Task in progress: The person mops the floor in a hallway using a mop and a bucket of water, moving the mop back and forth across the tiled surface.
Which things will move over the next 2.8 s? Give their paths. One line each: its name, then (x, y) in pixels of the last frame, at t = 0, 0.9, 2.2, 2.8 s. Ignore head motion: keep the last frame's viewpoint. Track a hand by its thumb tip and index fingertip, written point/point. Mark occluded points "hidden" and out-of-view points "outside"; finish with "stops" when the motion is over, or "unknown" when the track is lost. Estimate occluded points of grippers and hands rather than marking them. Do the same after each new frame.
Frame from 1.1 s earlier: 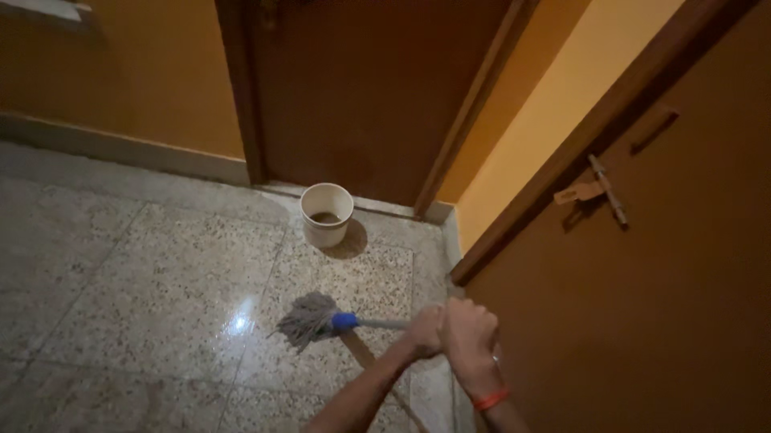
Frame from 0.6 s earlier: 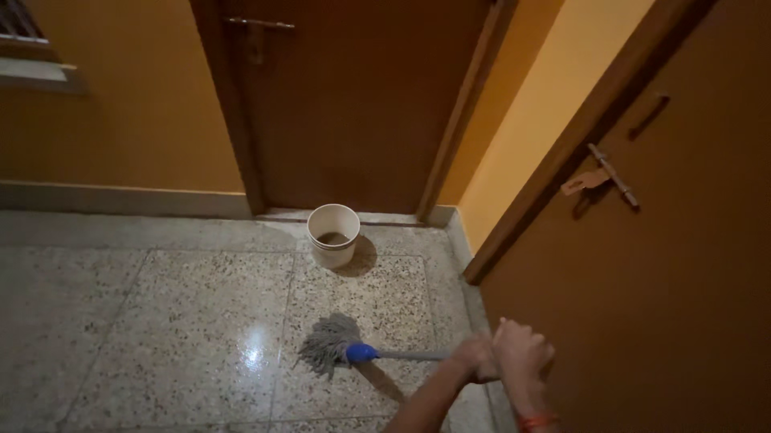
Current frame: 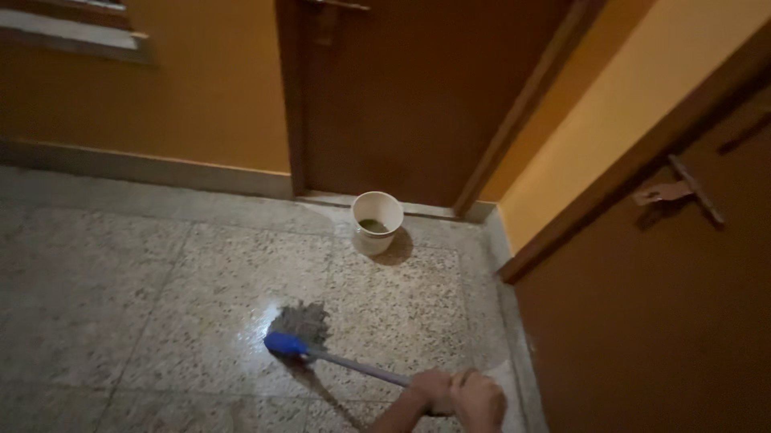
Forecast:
grey string mop with blue collar: (301, 349) (206, 312) (414, 295) (302, 300)
left hand: (461, 405)/(455, 388) (307, 324)/(306, 325) (535, 352)/(531, 341) (451, 370)/(439, 360)
right hand: (459, 374)/(468, 383) (313, 330)/(321, 326) (535, 314)/(550, 331) (458, 345)/(466, 354)

